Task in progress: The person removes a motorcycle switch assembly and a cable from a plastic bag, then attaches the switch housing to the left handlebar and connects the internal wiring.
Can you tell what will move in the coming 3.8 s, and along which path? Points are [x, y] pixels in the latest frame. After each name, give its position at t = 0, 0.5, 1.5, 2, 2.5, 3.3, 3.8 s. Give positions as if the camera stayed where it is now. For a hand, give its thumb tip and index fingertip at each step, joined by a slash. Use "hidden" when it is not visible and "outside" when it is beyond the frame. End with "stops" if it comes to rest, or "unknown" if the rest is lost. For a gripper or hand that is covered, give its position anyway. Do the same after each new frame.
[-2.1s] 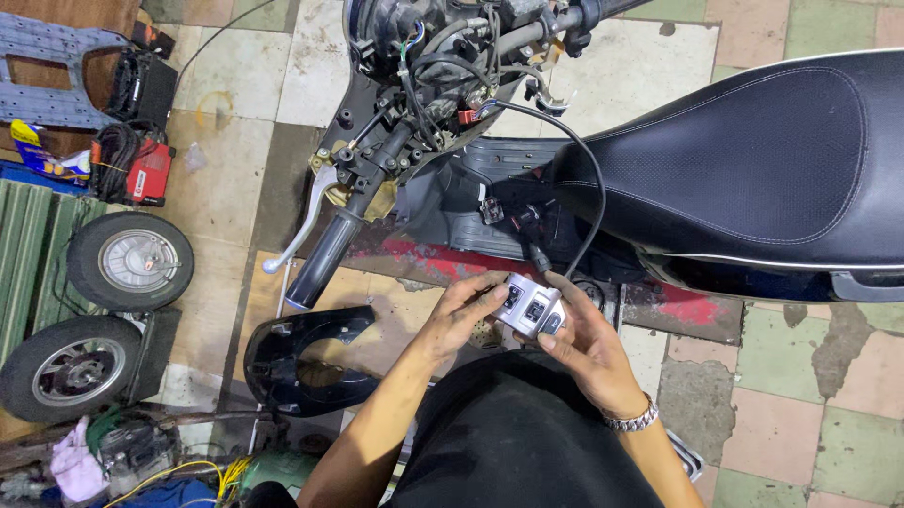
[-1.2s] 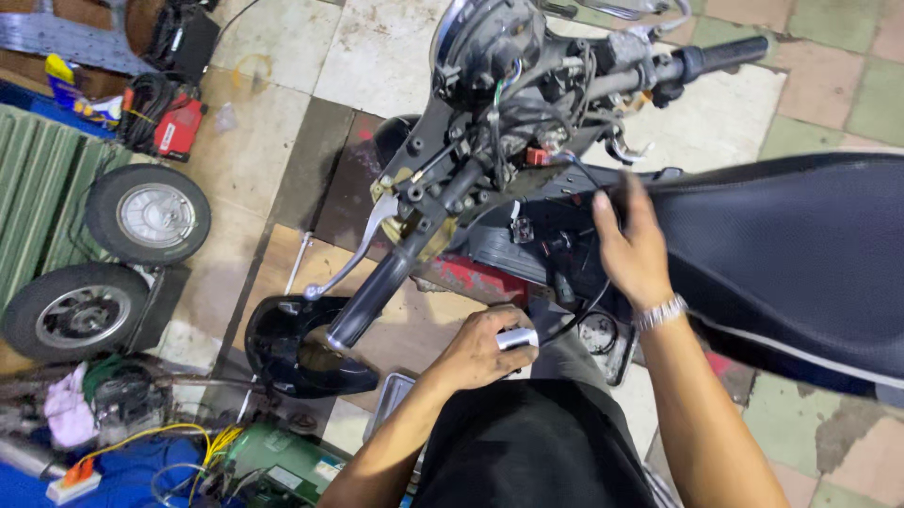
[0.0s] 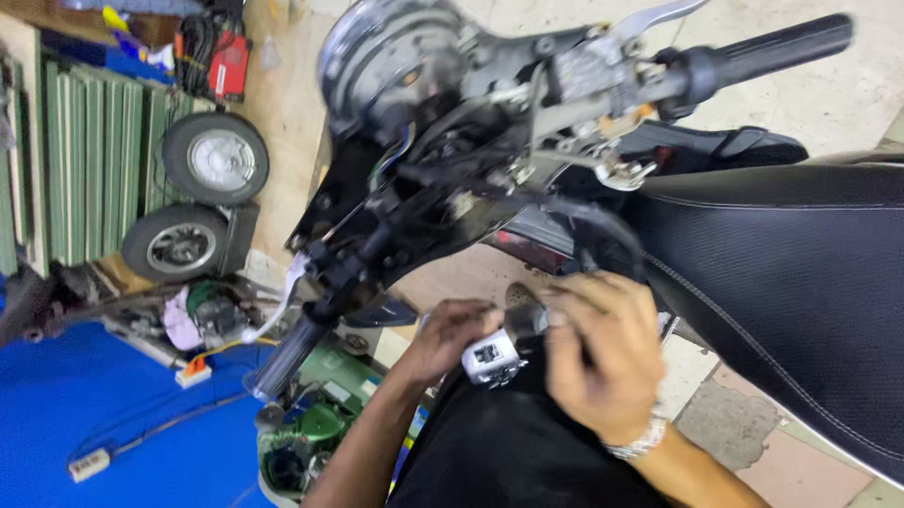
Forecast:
silver switch housing with black cable and red plug: [493, 358] [469, 366] [457, 378] [456, 366] [450, 366] [446, 367] [428, 386]
left hand: [493, 323]/[500, 312] [454, 406]/[463, 379] [459, 402]/[447, 371] [461, 391]/[445, 357] [452, 399]/[434, 354] [423, 391]/[428, 355] [420, 407]/[430, 347]
right hand: [538, 319]/[538, 284] [481, 369]/[494, 370] [462, 401]/[484, 405] [462, 390]/[481, 395] [465, 386]/[477, 341] [472, 386]/[466, 359] [448, 392]/[445, 386]

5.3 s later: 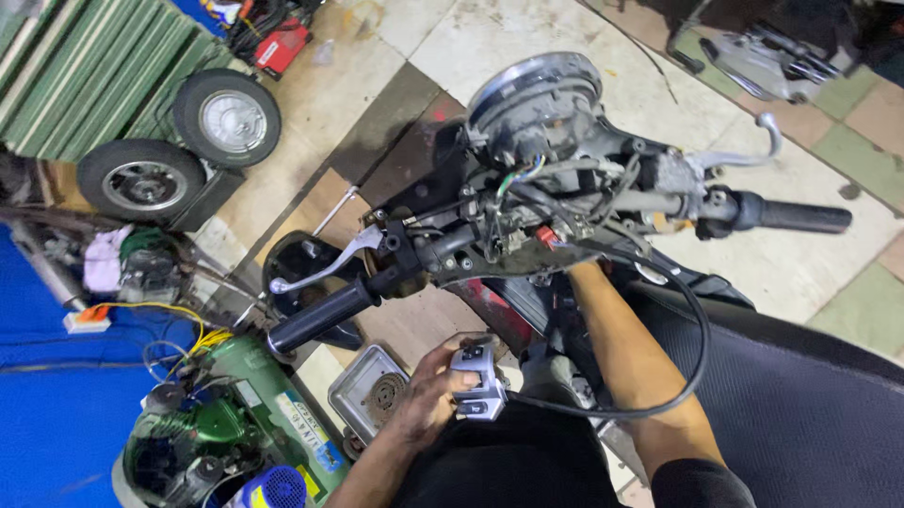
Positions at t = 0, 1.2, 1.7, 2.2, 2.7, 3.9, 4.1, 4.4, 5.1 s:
silver switch housing with black cable and red plug: [479, 380] [496, 373] [494, 366] [492, 400] [463, 442] [597, 383] [609, 366] [628, 339] [590, 347]
left hand: [469, 380]/[485, 342] [491, 372]/[506, 335] [488, 366]/[499, 328] [481, 431]/[495, 365] [444, 481]/[468, 406] [542, 269]/[532, 259] [541, 243]/[536, 239] [546, 244]/[534, 242] [558, 265]/[535, 249]
right hand: [540, 198]/[542, 190] [555, 192]/[556, 187] [556, 265]/[551, 260] [522, 420]/[504, 395] [494, 447]/[487, 435] [516, 383]/[519, 380] [532, 378]/[526, 359] [559, 369]/[550, 349] [499, 379]/[487, 361]

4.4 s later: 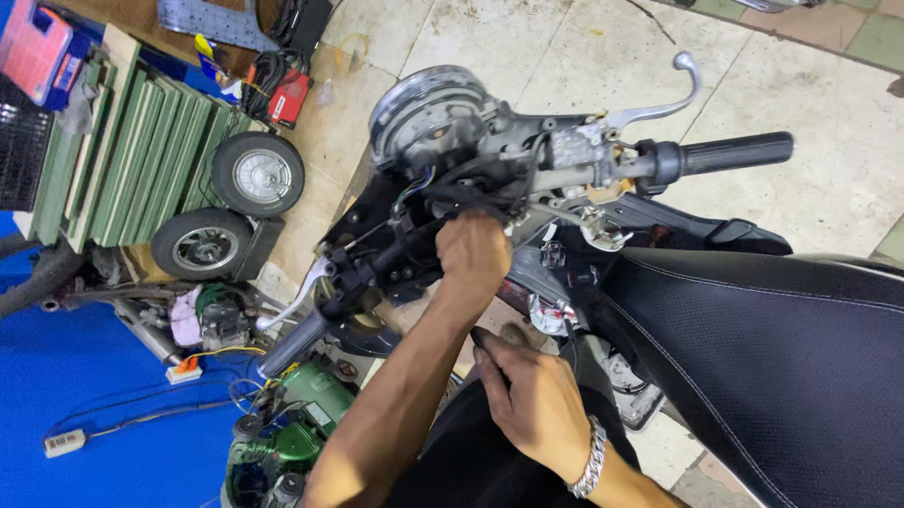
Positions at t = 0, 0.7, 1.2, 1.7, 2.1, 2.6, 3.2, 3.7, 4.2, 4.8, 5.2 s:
silver switch housing with black cable and red plug: [549, 316] [530, 329] hidden hidden hidden hidden hidden hidden hidden hidden hidden
left hand: [501, 235]/[490, 235] [489, 257]/[469, 246] [485, 285]/[476, 277] [495, 235]/[485, 234] [467, 254]/[477, 238] [478, 245]/[496, 226] [500, 238]/[495, 237] [502, 233]/[499, 225] [503, 229]/[502, 224] [512, 228]/[508, 231] [512, 248]/[510, 231]
right hand: [483, 355]/[479, 338] [440, 373]/[433, 358] [508, 315]/[490, 337] [529, 306]/[500, 309] [527, 294]/[525, 300] [537, 272]/[541, 276] [540, 270]/[541, 269] [510, 237]/[527, 251] [501, 239]/[521, 237] [520, 236]/[529, 230] [497, 232]/[520, 231]

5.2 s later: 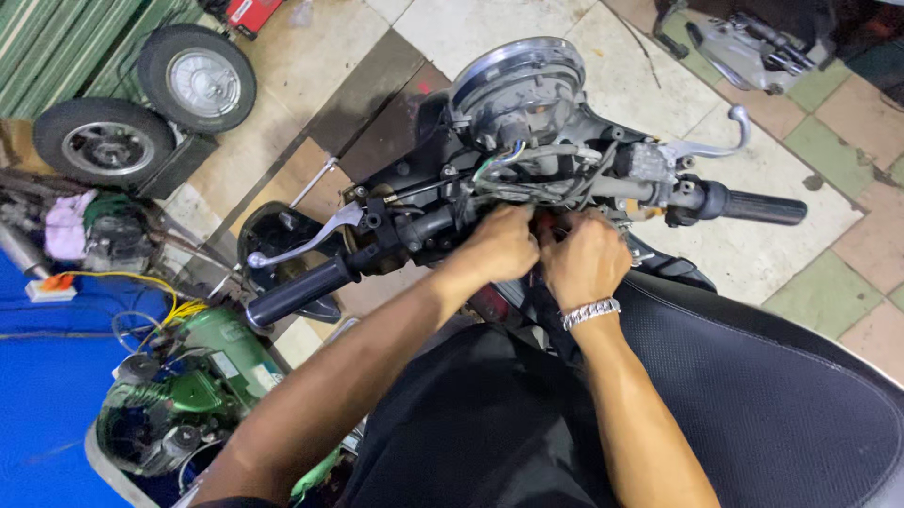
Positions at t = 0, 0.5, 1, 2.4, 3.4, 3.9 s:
left hand: [527, 240]/[525, 222] [538, 229]/[545, 227] [525, 225]/[535, 219] [526, 225]/[534, 217] [537, 238]/[530, 218] [529, 224]/[526, 215]

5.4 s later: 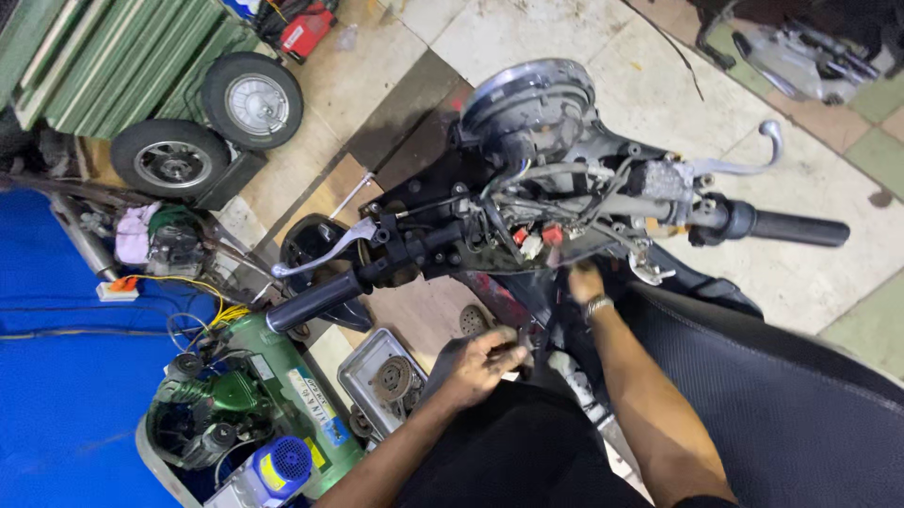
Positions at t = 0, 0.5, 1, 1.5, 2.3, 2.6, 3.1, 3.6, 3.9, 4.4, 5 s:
silver switch housing with black cable and red plug: hidden [518, 393] [464, 423] [458, 422] [462, 420] [467, 421] [413, 450] [400, 444] [390, 438] [399, 438] [362, 430]
left hand: [523, 356]/[523, 346] [478, 355]/[488, 347] [444, 429]/[458, 399] [445, 456]/[450, 387] [457, 452]/[464, 396] [462, 434]/[470, 393] [404, 454]/[434, 422] [393, 456]/[419, 421] [383, 453]/[411, 414] [386, 457]/[420, 413] [352, 475]/[396, 399]
right hand: [562, 252]/[565, 266] [527, 352]/[502, 383] [483, 375]/[449, 417] [478, 377]/[443, 403] [498, 394]/[464, 399] [486, 457]/[480, 435] [426, 471]/[426, 450] [419, 463]/[408, 453] [414, 455]/[407, 444] [425, 457]/[418, 440] [522, 434]/[540, 404]

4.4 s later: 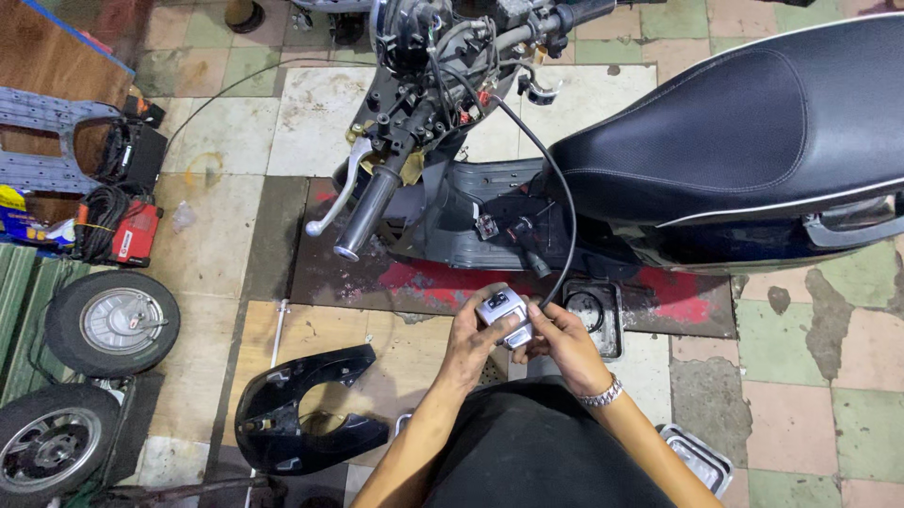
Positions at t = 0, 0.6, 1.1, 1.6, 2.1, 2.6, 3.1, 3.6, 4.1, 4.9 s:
silver switch housing with black cable and red plug: [504, 317] [479, 256] [398, 142] [401, 168] [454, 167] [481, 173] [480, 173] [445, 180] [448, 170] [410, 118]
left hand: [510, 319]/[501, 286] [503, 278]/[481, 225] [405, 136]/[375, 143] [428, 148]/[382, 154] [443, 159]/[424, 176] [405, 125]/[371, 128] [425, 81]/[416, 74] [432, 117]/[397, 111] [418, 77]/[397, 71] [432, 152]/[404, 108]
right hand: [535, 310]/[517, 315] [577, 156]/[568, 140] [501, 60]/[491, 45] [472, 96]/[476, 97] [487, 159]/[468, 129] [505, 181]/[476, 155] [500, 156]/[461, 174] [454, 170]/[443, 170] [457, 164]/[448, 167] [453, 128]/[456, 153]

